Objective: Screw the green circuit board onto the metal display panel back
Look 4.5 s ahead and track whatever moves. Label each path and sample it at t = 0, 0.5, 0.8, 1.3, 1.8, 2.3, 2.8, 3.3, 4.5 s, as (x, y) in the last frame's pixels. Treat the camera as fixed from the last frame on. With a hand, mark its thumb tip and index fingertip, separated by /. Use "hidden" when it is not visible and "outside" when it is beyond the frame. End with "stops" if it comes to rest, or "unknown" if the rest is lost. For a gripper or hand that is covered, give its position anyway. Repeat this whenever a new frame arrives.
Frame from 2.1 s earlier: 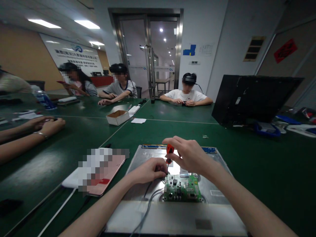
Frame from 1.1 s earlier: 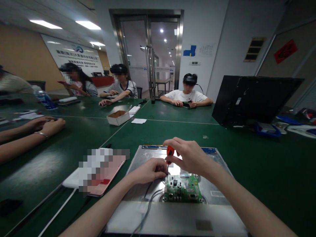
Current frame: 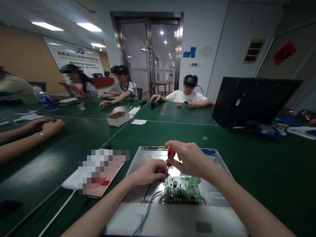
right hand: (169, 160)/(165, 151) (172, 161)/(165, 153) (168, 163)/(165, 156) (167, 163)/(168, 157) (168, 161)/(167, 155) (169, 161)/(166, 153) (171, 160)/(167, 152) (173, 162)/(167, 153) (166, 162)/(170, 158)

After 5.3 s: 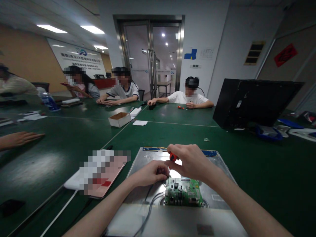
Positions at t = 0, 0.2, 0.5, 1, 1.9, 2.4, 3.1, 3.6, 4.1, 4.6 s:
orange and black screwdriver: (172, 161) (173, 161) (173, 160) (174, 160) hidden hidden (179, 159) (173, 157) (173, 157) (174, 160)

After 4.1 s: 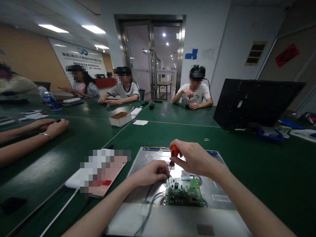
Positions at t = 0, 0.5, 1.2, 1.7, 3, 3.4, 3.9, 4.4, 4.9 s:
right hand: (174, 158)/(172, 153) (171, 159)/(171, 155) (170, 163)/(171, 154) (171, 164)/(169, 155) (174, 165)/(170, 156) (174, 163)/(170, 155) (174, 163)/(169, 155) (171, 162)/(171, 156) (170, 160)/(172, 155)

